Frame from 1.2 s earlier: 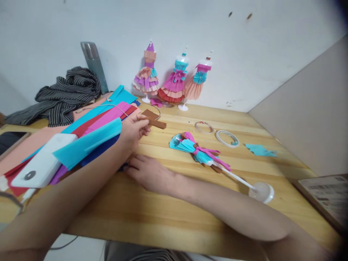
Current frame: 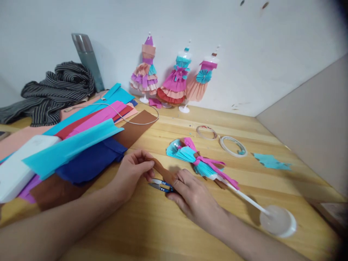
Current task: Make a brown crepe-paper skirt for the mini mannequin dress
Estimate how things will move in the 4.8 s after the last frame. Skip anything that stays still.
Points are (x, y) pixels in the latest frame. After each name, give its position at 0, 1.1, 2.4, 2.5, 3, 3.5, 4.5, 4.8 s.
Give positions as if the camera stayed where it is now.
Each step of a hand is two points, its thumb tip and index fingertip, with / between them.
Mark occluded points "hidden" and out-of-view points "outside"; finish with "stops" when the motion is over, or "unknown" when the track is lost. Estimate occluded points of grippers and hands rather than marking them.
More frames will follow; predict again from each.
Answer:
pleated brown crepe-paper strip: (164, 173) (161, 168) (168, 166) (170, 170) (172, 177) (175, 176) (177, 181) (177, 182)
blue-handled thread snips: (163, 186) (168, 180) (189, 188) (187, 179) (202, 159) (201, 168) (201, 174) (199, 177)
left hand: (159, 162)/(153, 161) (158, 161)/(151, 159) (161, 168)/(156, 165) (162, 170)/(157, 167) (167, 173)/(162, 171) (166, 173)/(165, 172) (164, 176)/(168, 180) (163, 177)/(167, 182)
right hand: (169, 190)/(165, 187) (181, 176)/(170, 170) (203, 191)/(194, 187) (199, 186)/(193, 185) (214, 157)/(198, 162) (202, 170)/(204, 179) (199, 173)/(215, 185) (196, 175)/(214, 186)

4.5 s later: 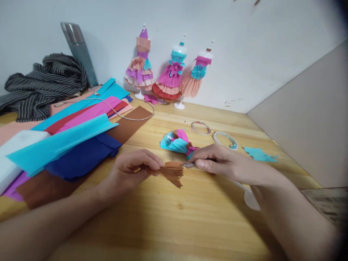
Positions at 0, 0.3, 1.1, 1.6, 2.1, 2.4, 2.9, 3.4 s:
blue-handled thread snips: (194, 165) (192, 166) (190, 166) (191, 167) (189, 169) (187, 170) (186, 169) (184, 171)
right hand: (193, 164)/(207, 176) (189, 166)/(207, 176) (188, 166)/(209, 174) (190, 167)/(207, 178) (185, 169)/(193, 180) (183, 170)/(184, 179) (182, 170)/(188, 181) (179, 173)/(184, 183)

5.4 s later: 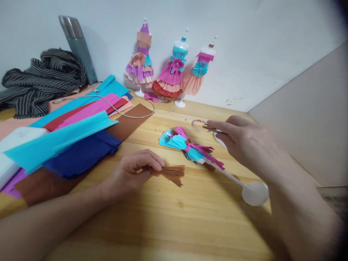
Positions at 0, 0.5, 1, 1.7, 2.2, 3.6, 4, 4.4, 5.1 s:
pleated brown crepe-paper strip: (171, 173) (172, 172) (173, 183) (166, 175) (160, 164) (164, 178) (166, 170) (163, 168) (164, 171)
blue-handled thread snips: (214, 130) (213, 155) (188, 164) (186, 162) (180, 163) (180, 165) (185, 157) (200, 157) (187, 168)
left hand: (158, 168)/(163, 174) (158, 168)/(161, 173) (160, 181)/(169, 190) (159, 169)/(166, 151) (170, 174)/(165, 188) (165, 188)/(159, 197) (163, 179)/(161, 185) (155, 175)/(145, 183) (154, 177)/(143, 184)
right hand: (217, 132)/(206, 124) (191, 158)/(184, 139) (176, 174)/(178, 181) (174, 181)/(174, 179) (161, 168)/(169, 175) (163, 173)/(166, 174) (172, 164)/(173, 165) (197, 164)/(184, 153) (188, 170)/(174, 165)

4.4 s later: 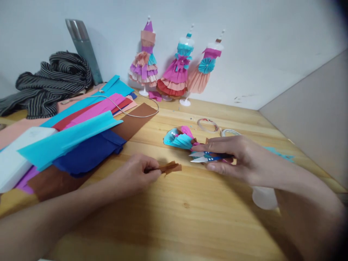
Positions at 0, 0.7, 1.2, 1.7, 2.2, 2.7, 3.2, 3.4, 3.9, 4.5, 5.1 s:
pleated brown crepe-paper strip: (168, 168) (169, 171) (172, 174) (172, 175) (172, 176) (172, 176) (172, 174) (171, 171) (171, 171) (172, 173) (172, 176)
blue-handled thread snips: (207, 157) (193, 168) (192, 169) (193, 169) (191, 169) (191, 170) (193, 170) (199, 164) (199, 164) (194, 167) (189, 170)
right hand: (204, 164)/(190, 153) (194, 170)/(179, 165) (191, 171)/(179, 170) (188, 173)/(182, 172) (189, 173)/(181, 171) (189, 174)/(181, 171) (194, 172)/(184, 169) (197, 167)/(186, 164) (197, 166)/(189, 164) (193, 170)/(184, 168) (188, 173)/(184, 170)

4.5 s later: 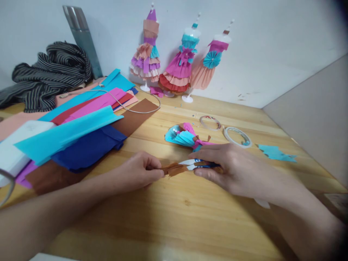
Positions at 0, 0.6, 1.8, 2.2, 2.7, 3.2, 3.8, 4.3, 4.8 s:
blue-handled thread snips: (196, 165) (191, 167) (196, 166) (191, 168) (201, 166) (207, 165) (199, 168) (197, 169) (187, 170)
left hand: (165, 176)/(153, 184) (165, 177)/(154, 185) (166, 175)/(155, 185) (166, 176)/(153, 185) (165, 174)/(154, 184) (165, 173)/(160, 181) (165, 176)/(153, 185) stops
right hand: (195, 167)/(186, 166) (190, 170)/(186, 167) (197, 168)/(185, 164) (189, 172)/(184, 168) (202, 169)/(190, 163) (206, 167)/(194, 163) (199, 170)/(187, 167) (196, 172)/(189, 171) (187, 175)/(181, 171)

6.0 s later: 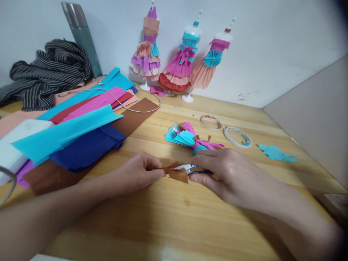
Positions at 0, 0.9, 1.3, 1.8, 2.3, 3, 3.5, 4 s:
pleated brown crepe-paper strip: (174, 173) (174, 172) (174, 171) (172, 169) (172, 169) (170, 170) (173, 169) (172, 160)
blue-handled thread snips: (191, 169) (195, 168) (195, 168) (188, 170) (188, 169) (188, 166) (207, 155) (233, 128)
right hand: (189, 173)/(190, 173) (192, 173)/(196, 174) (194, 173)/(195, 172) (187, 174)/(187, 171) (185, 173)/(189, 174) (186, 170)/(189, 171) (203, 159)/(200, 159) (227, 135)/(232, 142)

